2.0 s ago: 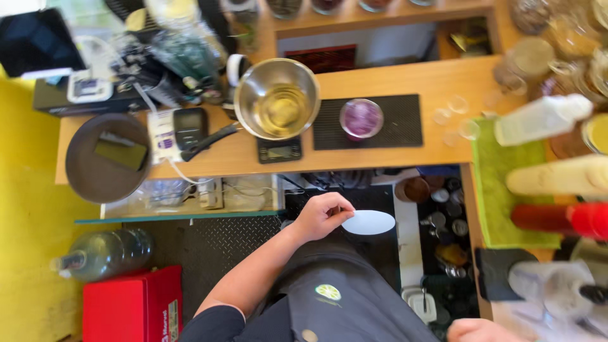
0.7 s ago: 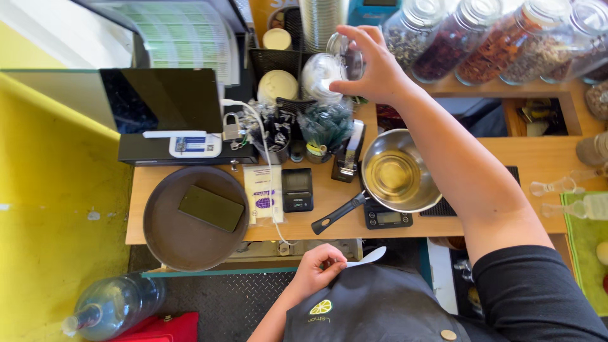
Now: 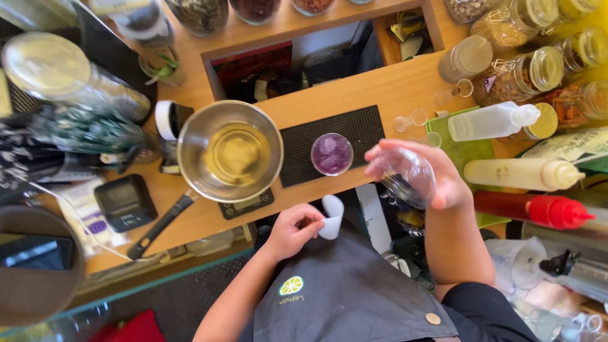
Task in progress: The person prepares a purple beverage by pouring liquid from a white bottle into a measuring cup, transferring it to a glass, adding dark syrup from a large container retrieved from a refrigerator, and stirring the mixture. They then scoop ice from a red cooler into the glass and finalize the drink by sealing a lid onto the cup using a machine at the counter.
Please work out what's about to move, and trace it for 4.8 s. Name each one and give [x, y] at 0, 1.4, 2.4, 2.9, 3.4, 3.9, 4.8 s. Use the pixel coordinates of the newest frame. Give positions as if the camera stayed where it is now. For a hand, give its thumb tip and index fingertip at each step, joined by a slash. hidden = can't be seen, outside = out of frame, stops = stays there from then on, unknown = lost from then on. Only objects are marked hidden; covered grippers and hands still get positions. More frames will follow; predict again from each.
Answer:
round white paper liner: [332, 217] [318, 155] [325, 151] [324, 146] stops
clear plastic cup lid: [407, 177] [321, 148] [325, 151] [324, 146] stops
left hand: [319, 226]/[320, 224] [305, 160]/[301, 157] [326, 171]/[307, 144] [316, 179]/[298, 154] [129, 255]/[142, 234] [192, 200]/[206, 184] [164, 173]/[182, 171]
right hand: [447, 208]/[384, 146] [338, 166]/[310, 137] [346, 155]/[336, 133] [347, 158]/[343, 135] [271, 227]/[264, 217] [248, 224]/[247, 209] [141, 182]/[146, 165]

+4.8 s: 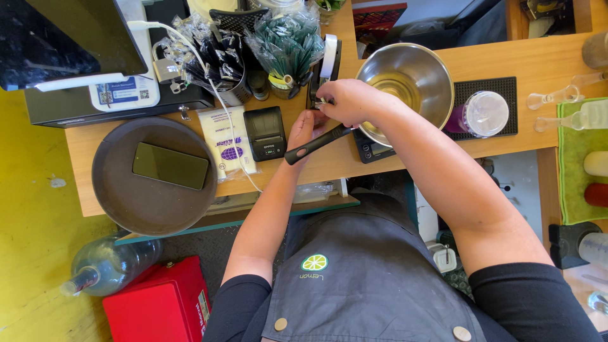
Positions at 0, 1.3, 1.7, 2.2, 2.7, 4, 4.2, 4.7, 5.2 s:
plastic cup of purple drink: [477, 115] [477, 115] [477, 115] [477, 115] [477, 115] [477, 115] [477, 115] [477, 115] [489, 109]
steel saucepan with black handle: [407, 90] [412, 82] [413, 89] [401, 78] [412, 69] stops
strip of clear tape: hidden hidden [333, 81] [330, 116] [327, 163] [477, 107] [466, 108] [484, 104] [479, 111]
left hand: [310, 113]/[323, 115] [319, 105]/[332, 104] [311, 104]/[334, 107] [328, 124]/[334, 113] [330, 117]/[331, 119] [477, 82]/[467, 81] [465, 89]/[457, 89] [496, 63]/[497, 52] [467, 100]/[472, 96]
right hand: [324, 109]/[321, 96] [335, 94]/[331, 84] [336, 85]/[332, 80] [337, 152]/[330, 148] [346, 231]/[326, 213] [480, 134]/[477, 135] [475, 127]/[473, 131] [479, 138]/[479, 139] [475, 140]/[467, 139]

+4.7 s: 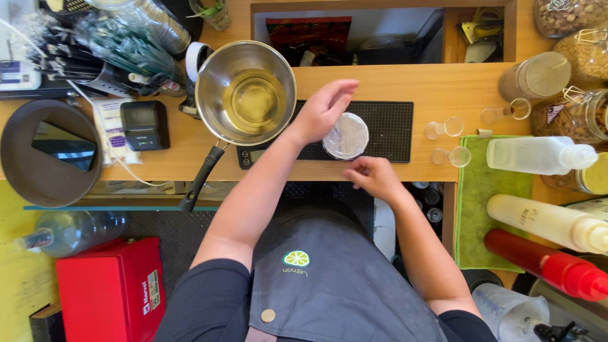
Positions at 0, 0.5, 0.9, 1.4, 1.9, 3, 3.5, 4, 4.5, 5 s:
plastic cup of purple drink: [346, 137] [348, 144] [321, 142] stops
wooden drawer with glass front: [152, 197] [152, 197] [152, 197] [155, 198] [169, 207] [120, 212] stops
small translucent plastic bag: hidden hidden hidden hidden hidden hidden hidden [130, 152] [87, 180] [80, 200]
left hand: [348, 98]/[355, 86] [321, 132]/[345, 127] [236, 208]/[234, 205] [205, 222]/[205, 219] [150, 191]/[134, 179] [123, 148]/[119, 148] [126, 153]/[127, 148] [128, 155]/[123, 152] [70, 187]/[84, 191] [102, 248]/[99, 237]
right hand: [347, 172]/[352, 173] [352, 173]/[349, 170] [307, 217]/[305, 215] [219, 230]/[222, 219] [228, 229]/[239, 229] [138, 209]/[132, 190] [143, 195]/[136, 175] [136, 188]/[126, 159] [142, 188]/[141, 166] [83, 215]/[82, 210]

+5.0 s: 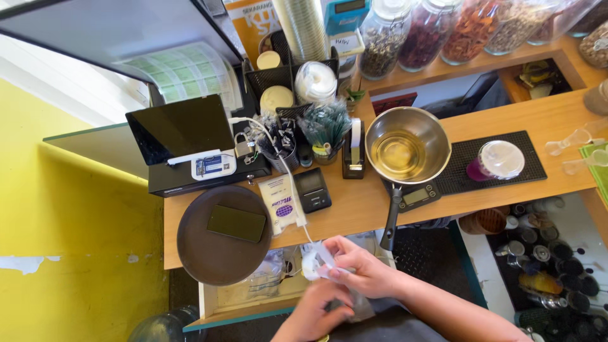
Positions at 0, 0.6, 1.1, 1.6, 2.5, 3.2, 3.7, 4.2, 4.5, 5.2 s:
small translucent plastic bag: [320, 263] [415, 296] [512, 264] [509, 273] [449, 285] [470, 267] [448, 258] [467, 243] [474, 221] [477, 180]
left hand: [351, 310]/[342, 300] [432, 287]/[422, 279] [503, 272]/[498, 274] [506, 287]/[495, 285] [425, 268]/[426, 272] [460, 281]/[466, 280] [431, 258]/[431, 254] [444, 245]/[462, 229] [450, 228]/[457, 208] [468, 190]/[464, 164]
right hand: [334, 274]/[325, 272] [439, 284]/[442, 275] [529, 257]/[530, 246] [531, 294]/[525, 279] [467, 284]/[473, 274] [461, 257]/[458, 245] [458, 264]/[457, 253] [481, 256]/[472, 234] [504, 199]/[494, 164] [505, 178]/[494, 145]

